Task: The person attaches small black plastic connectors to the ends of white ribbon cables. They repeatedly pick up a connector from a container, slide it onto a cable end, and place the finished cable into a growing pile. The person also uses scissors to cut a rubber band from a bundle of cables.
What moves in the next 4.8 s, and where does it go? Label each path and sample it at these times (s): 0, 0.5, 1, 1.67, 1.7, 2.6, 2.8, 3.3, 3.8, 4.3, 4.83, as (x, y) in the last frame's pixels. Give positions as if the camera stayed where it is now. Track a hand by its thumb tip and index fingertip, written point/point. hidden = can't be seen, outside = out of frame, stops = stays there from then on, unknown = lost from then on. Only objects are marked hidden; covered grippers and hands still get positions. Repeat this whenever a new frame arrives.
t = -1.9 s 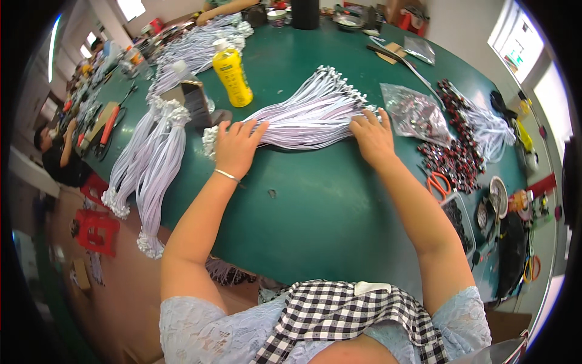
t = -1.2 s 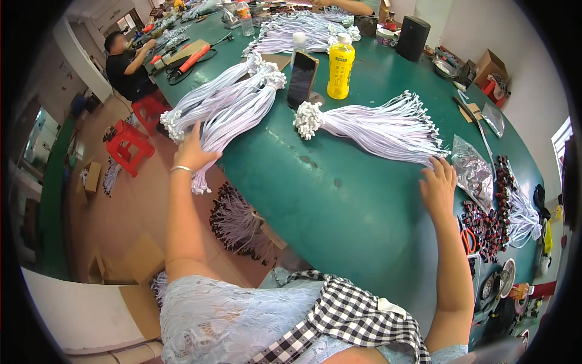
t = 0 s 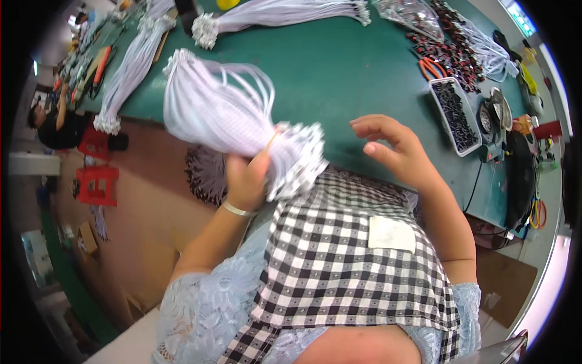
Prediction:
white ribbon cable bundle: (232, 118) (359, 85) (311, 106) (327, 144) (327, 145) (334, 146) (334, 146) (333, 142) (308, 100) stops
orange-handled scissors: (430, 67) (434, 74) (438, 81) (455, 108) (460, 109) (423, 181) (423, 178) (423, 174) (445, 97) (418, 68) (418, 68)
thin yellow rubber band: (271, 141) (335, 134) (398, 131) (398, 131) (398, 131) (398, 131) (398, 131) (398, 131) (398, 131) (398, 131) (420, 162)
left hand: (272, 153)/(277, 131) (205, 138)/(235, 95) (224, 102)/(237, 70) (388, 129)/(400, 129) (389, 130)/(401, 131) (404, 139)/(410, 135) (403, 137)/(410, 132) (403, 135)/(410, 131) (396, 95)/(403, 89) (419, 342)/(431, 336) (326, 141)/(338, 130)
right hand: (361, 148)/(354, 122) (402, 58)/(361, 49) (436, 81)/(434, 78) (455, 114)/(456, 105) (461, 113)/(461, 102) (420, 200)/(435, 190) (420, 195)/(436, 188) (420, 192)/(430, 178) (447, 100)/(449, 94) (439, 170)/(439, 156) (425, 171)/(424, 165)

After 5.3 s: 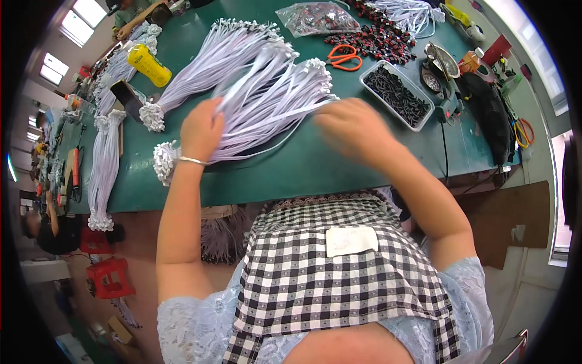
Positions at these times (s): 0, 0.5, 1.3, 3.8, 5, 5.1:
white ribbon cable bundle: (250, 114) (252, 136) (235, 93) (287, 24) (253, 135) (265, 140)
left hand: (227, 121)/(225, 104) (223, 131)/(217, 105) (77, 101)/(80, 16) unknown
right hand: (332, 132)/(327, 114) (313, 159)/(307, 133) (176, 52)/outside outside (293, 127)/(292, 101) (274, 99)/(274, 70)

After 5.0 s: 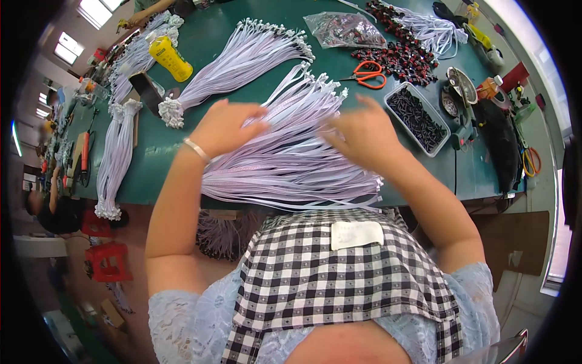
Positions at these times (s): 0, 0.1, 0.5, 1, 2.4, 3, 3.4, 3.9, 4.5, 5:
white ribbon cable bundle: (277, 155) (287, 160) (296, 180) (291, 186) (303, 189) (313, 187) (304, 179) (285, 157) (282, 150) (291, 161)
left hand: (272, 131)/(267, 119) (286, 115)/(279, 95) (302, 144)/(297, 114) (301, 144)/(303, 118) (305, 166)/(323, 150) (314, 170)/(327, 145) (318, 159)/(319, 124) (315, 150)/(315, 127) (329, 172)/(332, 153) (331, 152)/(333, 131)
right hand: (319, 151)/(320, 122) (302, 118)/(304, 87) (343, 180)/(351, 139) (326, 168)/(340, 135) (317, 152)/(334, 118) (347, 185)/(367, 140) (356, 160)/(371, 127) (342, 191)/(341, 160) (348, 172)/(356, 143) (384, 136)/(385, 135)

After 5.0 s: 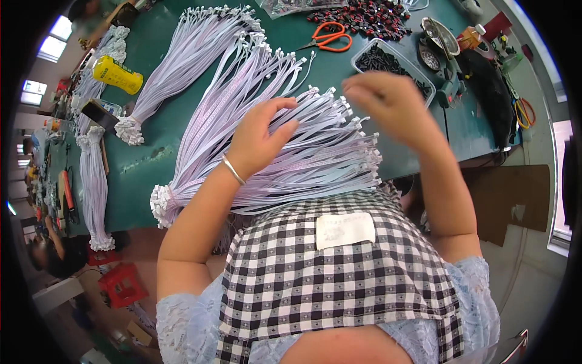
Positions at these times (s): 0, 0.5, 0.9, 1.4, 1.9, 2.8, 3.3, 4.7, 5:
white ribbon cable bundle: (255, 146) (274, 140) (274, 147) (284, 142) (270, 139) (271, 163) (262, 158) (287, 161) (304, 133)
single white ribbon cable: hidden hidden hidden hidden hidden hidden hidden (291, 67) (299, 54)
left hand: (295, 127)/(295, 102) (294, 107)/(288, 80) (250, 80)/(253, 66) (265, 65)/(269, 59) (278, 104)/(269, 96) (284, 106)/(286, 85) (273, 94)/(271, 68) (297, 88)/(293, 66) (298, 57)/(293, 57)

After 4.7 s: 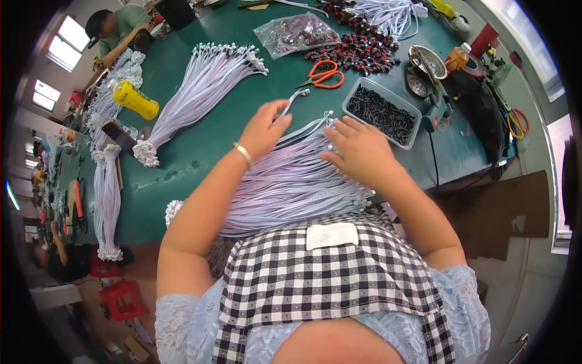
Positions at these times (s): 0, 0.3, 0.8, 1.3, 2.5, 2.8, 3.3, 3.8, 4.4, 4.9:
white ribbon cable bundle: (282, 187) (297, 161) stops
single white ribbon cable: (289, 105) (296, 93) (323, 140) (323, 110) (325, 129) (329, 140) (325, 139) (326, 141) stops
small black connector sleeve: hidden hidden hidden hidden hidden (343, 138) (336, 127) (337, 134) (333, 138) (330, 138)
left hand: (294, 124)/(291, 104) (295, 96)/(291, 96) (314, 146)/(322, 138) (321, 118)/(320, 109) (327, 128)/(330, 126) (329, 142)/(330, 137) (324, 143)/(324, 140) stops
right hand: (323, 155)/(330, 125) (337, 120)/(339, 94) (329, 136)/(326, 139) (356, 111)/(350, 100) (366, 117)/(366, 111) (337, 142)/(332, 133) (341, 128)/(334, 121) (341, 136)/(335, 130) (336, 141)/(336, 136) (334, 141)/(334, 136)

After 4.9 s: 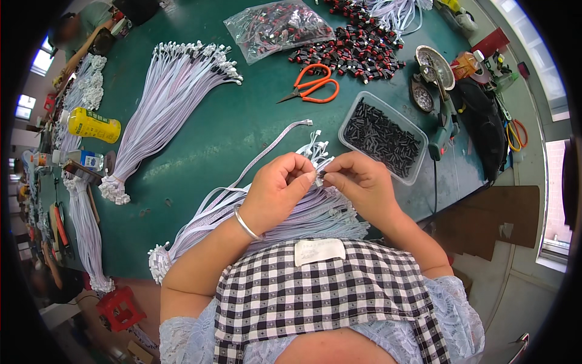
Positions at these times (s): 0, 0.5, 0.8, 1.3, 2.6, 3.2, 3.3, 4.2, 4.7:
single white ribbon cable: (315, 179) (315, 178) (315, 178) (315, 181) (315, 179) (310, 171) (310, 170) (247, 102) hidden
single white ribbon cable: (275, 143) (275, 143) (275, 143) (275, 143) (275, 143) (275, 143) (275, 143) (275, 143) (285, 106)
left hand: (310, 178)/(311, 174) (311, 177)/(311, 172) (312, 177)/(311, 173) (312, 179)/(311, 176) (313, 177)/(312, 172) (307, 179)/(316, 152) (308, 178)/(317, 150) (247, 105)/(241, 101) (284, 110)/(281, 104)
right hand: (326, 179)/(327, 170) (325, 179)/(327, 170) (325, 179)/(327, 170) (327, 177)/(327, 170) (325, 180)/(327, 172) (322, 177)/(319, 170) (322, 174)/(319, 167) (381, 140)/(377, 126) (378, 136)/(386, 132)

